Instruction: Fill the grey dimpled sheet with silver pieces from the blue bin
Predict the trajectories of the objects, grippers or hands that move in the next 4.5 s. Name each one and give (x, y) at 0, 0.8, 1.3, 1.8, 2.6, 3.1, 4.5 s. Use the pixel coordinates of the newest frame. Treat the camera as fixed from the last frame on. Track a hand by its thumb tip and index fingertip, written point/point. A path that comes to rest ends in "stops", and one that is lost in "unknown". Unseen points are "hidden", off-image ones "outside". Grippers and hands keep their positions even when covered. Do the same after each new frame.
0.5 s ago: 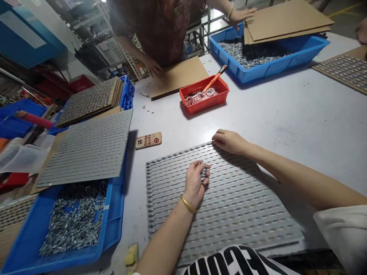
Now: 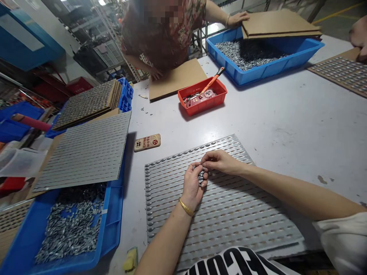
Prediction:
right hand: (203, 165)/(202, 167) (222, 142)/(217, 142) (223, 141)/(217, 144) (222, 143)/(216, 144) (213, 167)/(210, 168) (227, 139)/(223, 143) (220, 140)/(218, 142)

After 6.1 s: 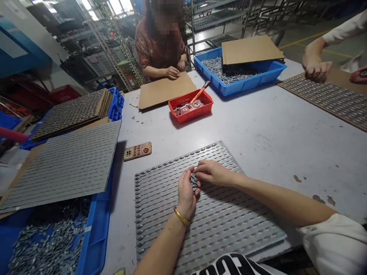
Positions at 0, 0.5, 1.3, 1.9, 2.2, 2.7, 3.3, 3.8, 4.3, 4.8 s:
handful of small silver pieces: (194, 182) (196, 184) (193, 181) (192, 186) (166, 200) (159, 242) (135, 232) (136, 230) (134, 231) (133, 229)
left hand: (193, 170)/(195, 168) (198, 171)/(197, 174) (199, 172)/(202, 177) (192, 171)/(194, 171) (166, 188)/(169, 186) (157, 223)/(165, 221) (132, 220)/(140, 211) (135, 219)/(140, 208) (134, 218)/(139, 208) (131, 214)/(137, 211)
right hand: (196, 175)/(194, 178) (199, 171)/(195, 171) (220, 142)/(218, 144) (226, 137)/(223, 138) (210, 191)/(201, 189) (195, 199)/(194, 200) (148, 183)/(145, 185) (149, 181)/(145, 184) (130, 218)/(135, 208) (134, 211)/(137, 203)

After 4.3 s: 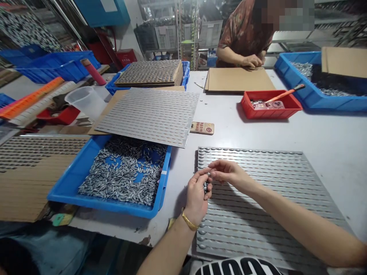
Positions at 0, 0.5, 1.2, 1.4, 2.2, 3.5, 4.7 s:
handful of small silver pieces: (206, 186) (206, 184) (208, 184) (208, 184) (207, 182) (211, 185) (218, 181)
left hand: (210, 176)/(210, 170) (209, 171)/(209, 172) (210, 175)/(208, 172) (212, 173)/(211, 172) (215, 174)/(210, 174) (214, 176)/(212, 173) (220, 168)/(222, 168)
right hand: (212, 173)/(209, 168) (214, 170)/(212, 165) (217, 152)/(212, 152) (216, 152)/(212, 153) (217, 175)/(212, 174) (222, 155)/(217, 153) (231, 153)/(229, 153)

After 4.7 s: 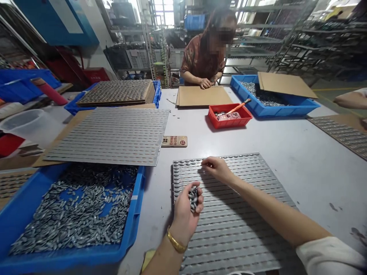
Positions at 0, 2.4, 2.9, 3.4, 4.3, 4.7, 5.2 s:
handful of small silver pieces: (193, 199) hidden hidden (192, 201) (206, 196) (202, 195) (199, 192)

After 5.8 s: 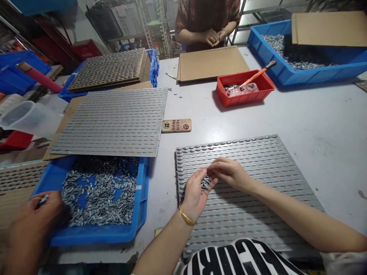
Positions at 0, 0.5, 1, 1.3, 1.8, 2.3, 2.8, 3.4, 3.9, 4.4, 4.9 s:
handful of small silver pieces: (205, 183) (207, 182) (206, 181) (207, 183) (207, 184) (208, 185) (207, 184) (208, 183) (212, 190) (201, 182) (211, 187)
left hand: (207, 170)/(209, 168) (208, 171)/(209, 168) (207, 170)/(210, 166) (210, 171)/(209, 170) (211, 173)/(207, 172) (209, 173)/(210, 169) (209, 175)/(209, 170) (210, 174)/(212, 168) (214, 179)/(214, 178) (203, 170)/(207, 169) (215, 176)/(216, 174)
right hand: (215, 170)/(208, 171) (220, 149)/(216, 150) (220, 149)/(217, 151) (219, 148)/(215, 150) (213, 173)/(209, 173) (217, 171)/(212, 172) (227, 148)/(221, 149) (220, 158)/(214, 154) (216, 179)/(212, 182) (233, 154)/(234, 154) (230, 145)/(228, 146)

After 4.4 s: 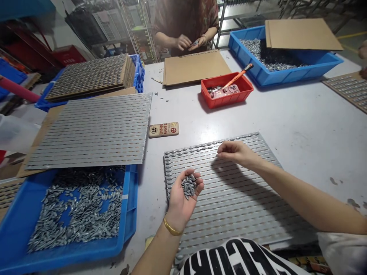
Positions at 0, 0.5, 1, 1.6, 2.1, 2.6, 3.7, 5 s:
handful of small silver pieces: (189, 186) (199, 190) (200, 191) (210, 184) (207, 183) (208, 183) (211, 181) (219, 177)
left hand: (190, 173)/(193, 173) (202, 179)/(203, 176) (204, 181)/(204, 175) (214, 170)/(213, 170) (211, 173)/(210, 170) (213, 168)/(211, 168) (214, 170)/(212, 168) (219, 162)/(220, 164)
right hand: (218, 156)/(219, 155) (216, 146)/(214, 147) (217, 146)/(214, 148) (219, 171)/(218, 172) (225, 147)/(221, 149) (223, 156)/(217, 153) (232, 145)/(225, 146) (233, 160)/(229, 161)

